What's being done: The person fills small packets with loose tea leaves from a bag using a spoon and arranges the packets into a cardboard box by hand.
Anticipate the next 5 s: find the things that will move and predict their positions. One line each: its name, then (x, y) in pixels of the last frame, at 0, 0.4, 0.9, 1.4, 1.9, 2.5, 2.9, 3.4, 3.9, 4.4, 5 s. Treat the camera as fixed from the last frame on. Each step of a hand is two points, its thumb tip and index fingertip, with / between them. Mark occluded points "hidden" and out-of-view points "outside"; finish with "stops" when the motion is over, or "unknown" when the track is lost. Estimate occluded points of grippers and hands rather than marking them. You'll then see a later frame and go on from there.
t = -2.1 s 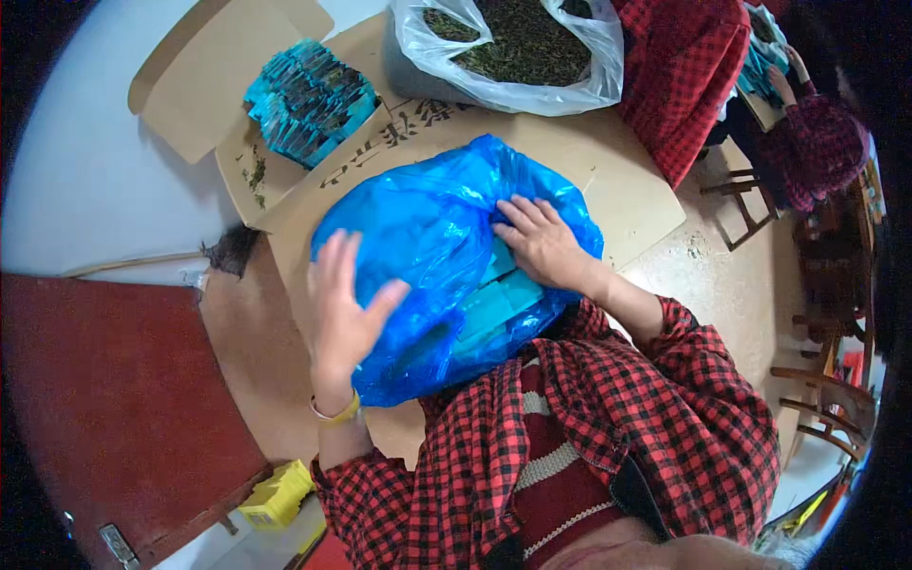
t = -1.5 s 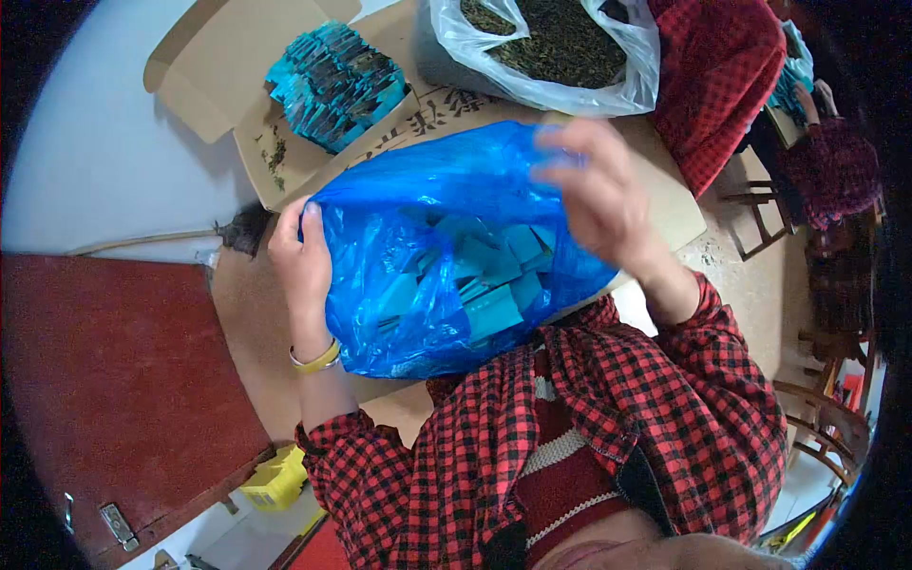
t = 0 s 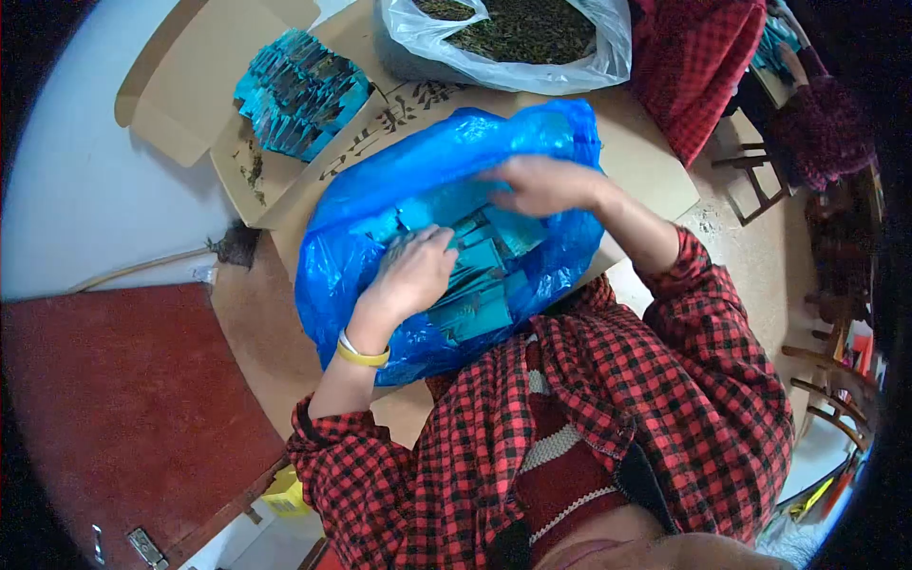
blue plastic bag of empty packets: (449, 245) (447, 230) (463, 230) (445, 246) (445, 247) (442, 258) (448, 256) (466, 260) (466, 260) (444, 277) (392, 255)
small stack of teal packets: hidden hidden hidden hidden hidden hidden (497, 194) (487, 212) (422, 167) (363, 112) (538, 155)
left hand: (445, 246)/(442, 233) (456, 230)/(449, 209) (451, 222)/(454, 198) (402, 191)/(389, 160) (399, 185)/(393, 171) (417, 204)/(409, 188) (427, 238)/(430, 217) (475, 258)/(450, 188) (446, 202)/(417, 160) (352, 92)/(401, 94) (543, 178)/(523, 145)
right hand: (495, 213)/(475, 198) (465, 134)/(459, 108) (498, 131)/(481, 118) (508, 258)/(488, 249) (518, 277)/(500, 262) (511, 201)/(501, 185) (500, 168)/(490, 157) (510, 203)/(492, 190) (524, 107)/(495, 97) (494, 251)/(489, 229) (576, 157)/(579, 123)

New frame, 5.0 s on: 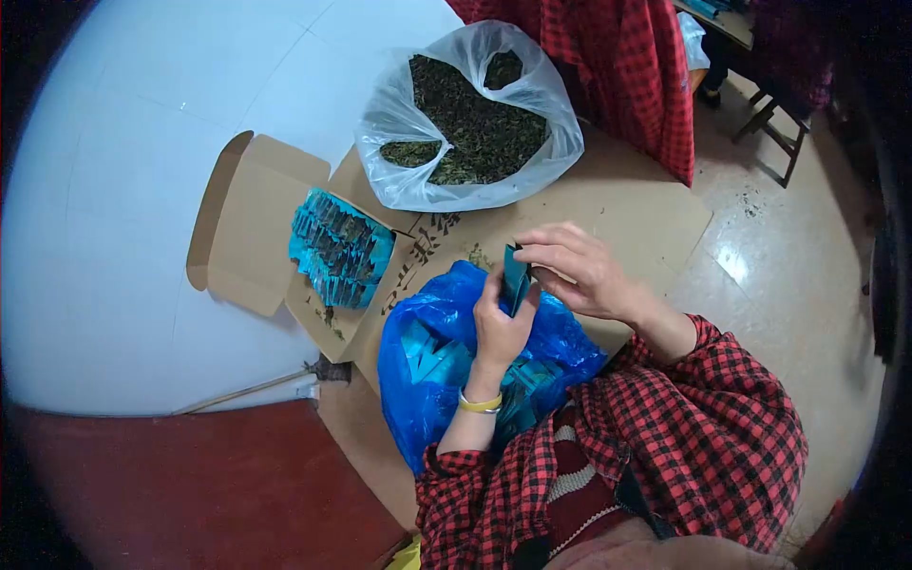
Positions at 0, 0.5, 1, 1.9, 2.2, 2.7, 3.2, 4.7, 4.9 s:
small stack of teal packets: (514, 278) (512, 275) (520, 280) (534, 294) (531, 293) (476, 228) (507, 231) (511, 262) (518, 260)
clear plastic spoon: (596, 258) (596, 258) (596, 258) (596, 258) (596, 258) (596, 258) (596, 258) (549, 244) (556, 236)
left hand: (534, 286)/(510, 263) (529, 280)/(518, 263) (539, 284)/(514, 257) (562, 302)/(522, 264) (553, 296)/(520, 264) (491, 226)/(490, 239) (513, 238)/(497, 241) (538, 262)/(478, 235) (546, 264)/(486, 234)
right hand: (540, 272)/(524, 251) (536, 265)/(527, 251) (542, 272)/(528, 257) (546, 315)/(550, 309) (541, 314)/(541, 306) (493, 379)/(462, 368) (498, 315)/(472, 302) (577, 244)/(566, 237) (571, 244)/(561, 239)

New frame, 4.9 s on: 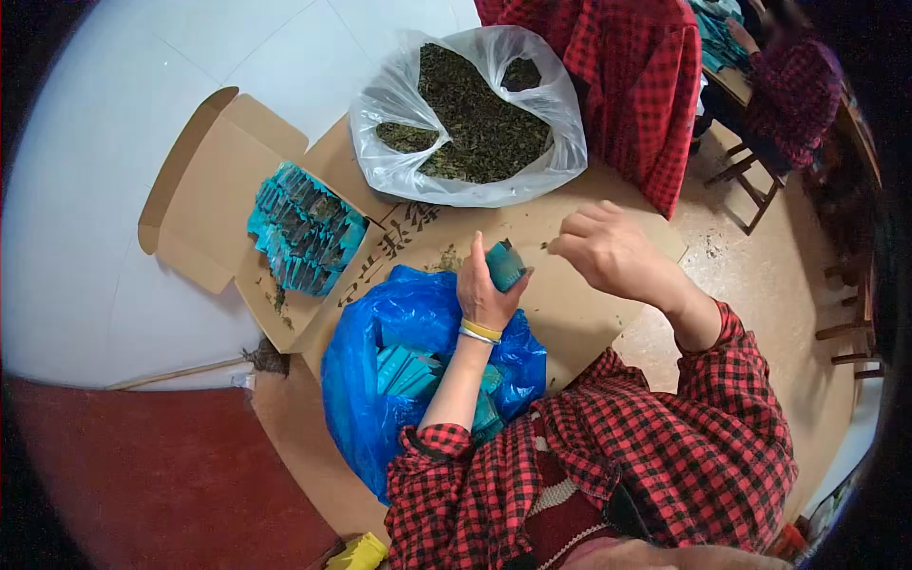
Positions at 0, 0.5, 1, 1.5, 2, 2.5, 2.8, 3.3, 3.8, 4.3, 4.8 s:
small stack of teal packets: (503, 265) (501, 267) (483, 238) (467, 82) (466, 128) (479, 132) (470, 137) (449, 136) (455, 141) (471, 138) (440, 133)
clear plastic spoon: (542, 247) (522, 262) (509, 155) (505, 125) (499, 105) (495, 121) (481, 127) (499, 162) (491, 117) (495, 119) (505, 157)
left hand: (530, 273)/(474, 233) (534, 281)/(490, 244) (523, 248)/(475, 217) (499, 79)/(469, 81) (494, 131)/(447, 116) (499, 141)/(455, 107) (491, 148)/(447, 111) (473, 147)/(429, 130) (478, 155)/(430, 133) (490, 155)/(448, 128) (467, 147)/(420, 127)
right hand: (570, 253)/(562, 247) (545, 254)/(543, 250) (517, 141)/(518, 141) (522, 119)/(521, 120) (530, 94)/(527, 94) (522, 114)/(511, 110) (512, 135)/(500, 129) (512, 142)/(515, 144) (509, 102)/(508, 104) (519, 115)/(515, 107) (518, 139)/(525, 139)

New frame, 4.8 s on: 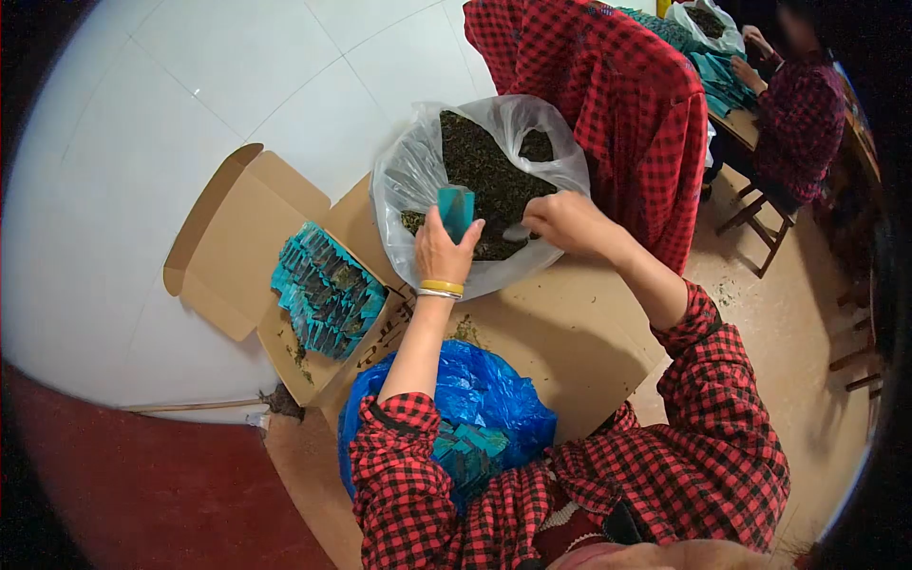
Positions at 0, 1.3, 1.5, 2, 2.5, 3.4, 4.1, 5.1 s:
small stack of teal packets: (456, 211) (494, 211) (495, 211) (497, 213) (492, 213) (451, 212) (468, 211) (477, 247)
clear plastic spoon: (519, 231) (529, 177) (526, 178) (516, 182) (501, 190) (497, 196) (485, 188) (513, 237)
left hand: (482, 226)/(437, 204) (518, 227)/(470, 192) (520, 227)/(469, 196) (520, 228)/(473, 194) (514, 230)/(469, 198) (478, 222)/(426, 198) (490, 227)/(441, 196) (506, 254)/(456, 225)
right hand: (530, 220)/(537, 218) (556, 172)/(553, 166) (555, 174)/(551, 168) (547, 189)/(538, 179) (537, 200)/(523, 190) (512, 190)/(517, 191) (514, 194)/(507, 183) (534, 233)/(531, 226)

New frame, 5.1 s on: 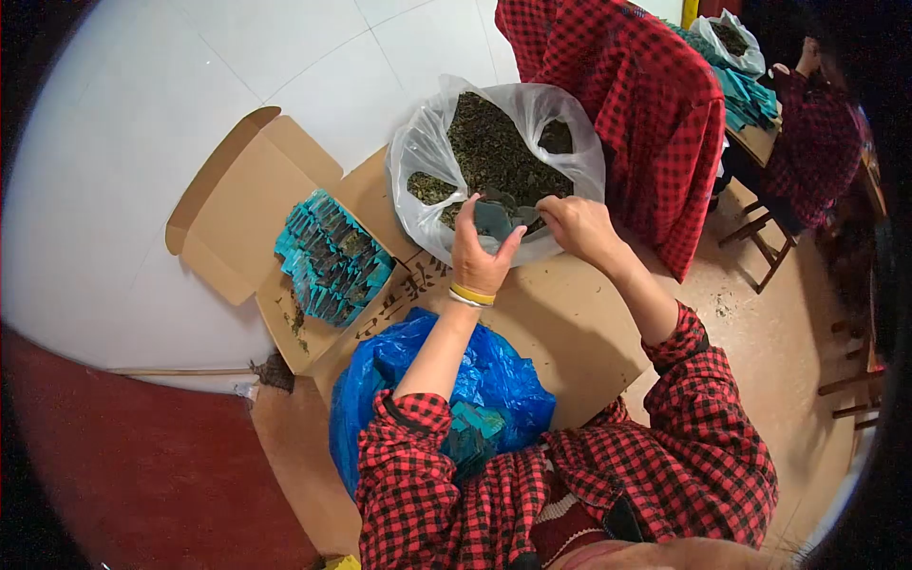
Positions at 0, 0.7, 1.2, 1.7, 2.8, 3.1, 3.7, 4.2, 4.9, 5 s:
small stack of teal packets: (493, 222) (501, 258) (420, 273) (337, 291) (345, 314) (340, 323) hidden hidden hidden hidden
open cardboard box with lid: (291, 242) (291, 242) (291, 242) (291, 242) (291, 242) (291, 242) (291, 242) (295, 248) (328, 256) (329, 258)
small box of upright teal packets: (333, 258) (333, 258) (333, 258) (333, 258) (333, 258) (333, 258) (333, 258) (333, 260) (373, 275) (374, 273)
left hand: (520, 232)/(474, 199) (526, 259)/(473, 208) (373, 249)/(378, 235) (296, 274)/(298, 267) (345, 313)/(343, 310) (346, 318)/(336, 315) (361, 319)/(342, 323) (370, 320)/(357, 330) (356, 356)/(355, 350) (320, 326)/(322, 319)
right hand: (548, 216)/(545, 208) (522, 258)/(521, 248) (468, 303)/(462, 294) unknown

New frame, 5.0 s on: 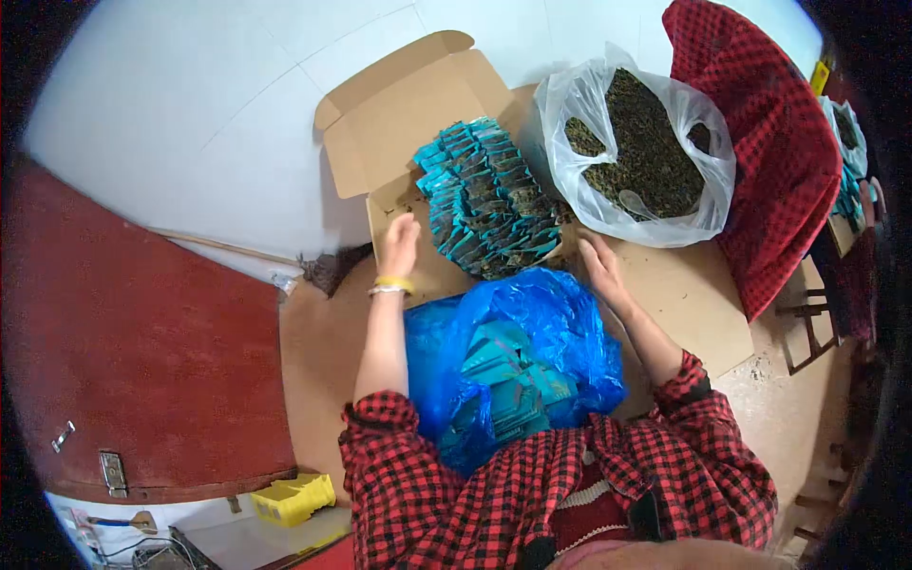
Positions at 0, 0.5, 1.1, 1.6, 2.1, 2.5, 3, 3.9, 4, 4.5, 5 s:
blue plastic bag of empty packets: (509, 363) (509, 363) (509, 363) (509, 363) (503, 380) (528, 365) (520, 362) (520, 362) (520, 362) (525, 364) (538, 366)
white plastic bag of tea leaves: (634, 150) (634, 150) (634, 150) (634, 150) (634, 150) (634, 150) (634, 156) (656, 228) stops
left hand: (413, 231)/(415, 226) (418, 181)/(452, 174) (426, 178)/(467, 168) (406, 180)/(431, 177) (499, 362)/(512, 337) (597, 383)/(599, 364) (593, 368)/(593, 352) (577, 348)/(583, 336) (566, 339)/(573, 327) (564, 352)/(561, 334) (594, 384)/(594, 334)
right hand: (581, 243)/(577, 232) (558, 223)/(553, 213) (561, 223)/(550, 215) (561, 223)/(555, 216) (589, 351)/(582, 330) (655, 332)/(655, 306) (650, 255)/(654, 257) (624, 373)/(620, 358) (587, 405)/(574, 386) (596, 361)/(591, 340) (621, 369)/(613, 356)

